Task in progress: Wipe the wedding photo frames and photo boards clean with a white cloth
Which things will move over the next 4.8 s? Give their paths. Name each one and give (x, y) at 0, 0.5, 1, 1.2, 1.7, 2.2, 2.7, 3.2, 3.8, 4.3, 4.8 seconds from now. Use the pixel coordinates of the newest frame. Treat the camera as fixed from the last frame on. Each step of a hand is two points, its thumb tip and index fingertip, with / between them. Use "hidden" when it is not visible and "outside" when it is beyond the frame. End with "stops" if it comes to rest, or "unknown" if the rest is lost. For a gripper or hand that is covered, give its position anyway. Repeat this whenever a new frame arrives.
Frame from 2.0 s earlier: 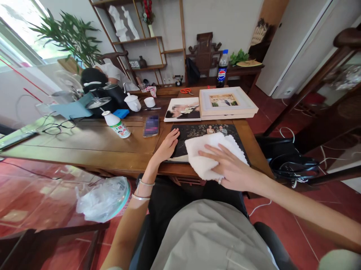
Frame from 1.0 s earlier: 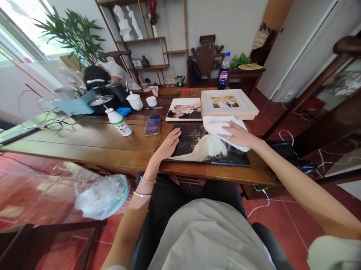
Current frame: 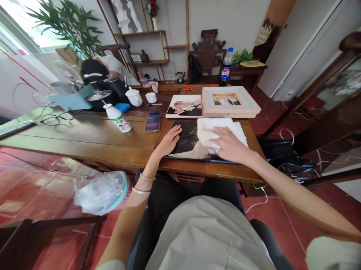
white cloth: (221, 136) (214, 129) (200, 142) (204, 129) (203, 122) (222, 148) (230, 127) (225, 148) (225, 151) (224, 123) (220, 152)
right hand: (212, 147)/(208, 145) (200, 133)/(196, 131) (187, 151)/(182, 146) (185, 126)/(184, 126) (188, 116)/(189, 114) (215, 161)/(210, 160) (222, 128)/(222, 129) (228, 158)/(225, 162) (236, 166)/(229, 171) (218, 127)/(219, 128) (226, 165)/(218, 168)

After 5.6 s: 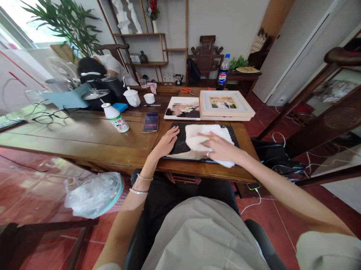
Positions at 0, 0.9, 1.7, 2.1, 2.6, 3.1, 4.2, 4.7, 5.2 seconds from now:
white cloth: (210, 143) (210, 130) (195, 124) (200, 126) (220, 151) (225, 127) (218, 156) (224, 128) (215, 136)
right hand: (205, 152)/(197, 150) (199, 136)/(193, 133) (186, 125)/(179, 121) (192, 127)/(186, 122) (228, 168)/(215, 170) (222, 133)/(218, 133) (221, 171)/(212, 173) (217, 134)/(213, 131) (210, 144)/(205, 143)

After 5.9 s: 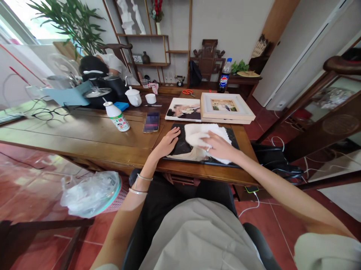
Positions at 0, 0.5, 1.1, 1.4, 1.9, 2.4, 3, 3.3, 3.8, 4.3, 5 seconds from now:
white cloth: (208, 140) (204, 157) (207, 134) (198, 159) (196, 146) (204, 133) (203, 127) (221, 132) (227, 135) (219, 144) (220, 149)
right hand: (204, 147)/(198, 145) (200, 168)/(193, 164) (197, 139)/(191, 137) (191, 173)/(183, 168) (183, 158)/(179, 153) (192, 137)/(187, 131) (197, 128)/(190, 124) (218, 143)/(209, 137) (220, 141)/(215, 137) (220, 157)/(210, 155) (225, 161)/(215, 163)

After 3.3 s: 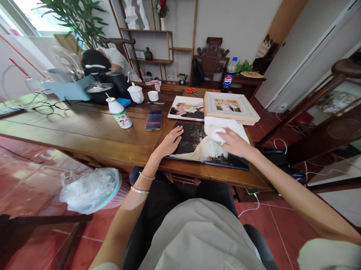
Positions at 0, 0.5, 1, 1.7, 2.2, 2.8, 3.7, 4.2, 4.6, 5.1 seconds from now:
white cloth: (226, 133) (231, 136) (223, 145) (224, 150) (231, 138) (226, 148) (218, 156) (228, 144) (226, 135) (228, 158)
right hand: (222, 143)/(212, 137) (224, 141)/(219, 137) (223, 158)/(214, 156) (229, 162)/(218, 164) (230, 153)/(221, 151) (227, 164)/(215, 163) (219, 169)/(210, 168) (224, 159)/(217, 158) (224, 145)/(219, 142) (234, 174)/(220, 175)

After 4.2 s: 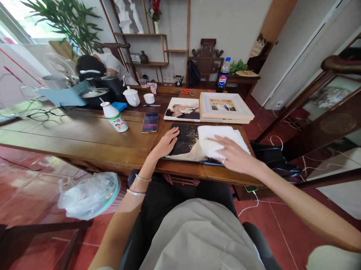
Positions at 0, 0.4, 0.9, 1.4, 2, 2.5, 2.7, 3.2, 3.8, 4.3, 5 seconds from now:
white cloth: (222, 143) (221, 134) (222, 157) (221, 136) (221, 137) (213, 155) (211, 144) (201, 152) (194, 153) (196, 129) (217, 131)
right hand: (219, 158)/(212, 158) (219, 144)/(214, 141) (229, 173)/(215, 174) (214, 146)/(210, 144) (213, 146)/(211, 144) (207, 174)/(201, 171) (202, 155)/(196, 153) (189, 168)/(188, 164) (180, 168)/(180, 165) (185, 128)/(182, 121) (209, 136)/(205, 130)

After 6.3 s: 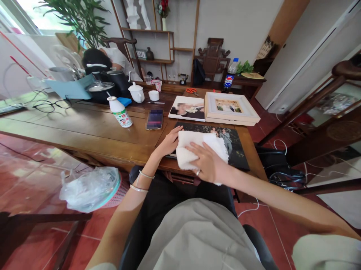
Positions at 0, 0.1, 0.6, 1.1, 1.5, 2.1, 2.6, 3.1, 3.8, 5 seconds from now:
white cloth: (201, 152) (206, 142) (209, 149) (217, 127) (209, 161) (220, 136) (222, 142) (220, 154) (230, 138) (212, 156)
right hand: (193, 169)/(188, 164) (198, 153)/(192, 149) (208, 167)/(198, 165) (209, 134)/(205, 133) (210, 180)/(200, 179) (216, 146)/(210, 146) (216, 152)/(214, 152) (218, 173)/(216, 172) (226, 149)/(225, 150) (212, 173)/(204, 173)

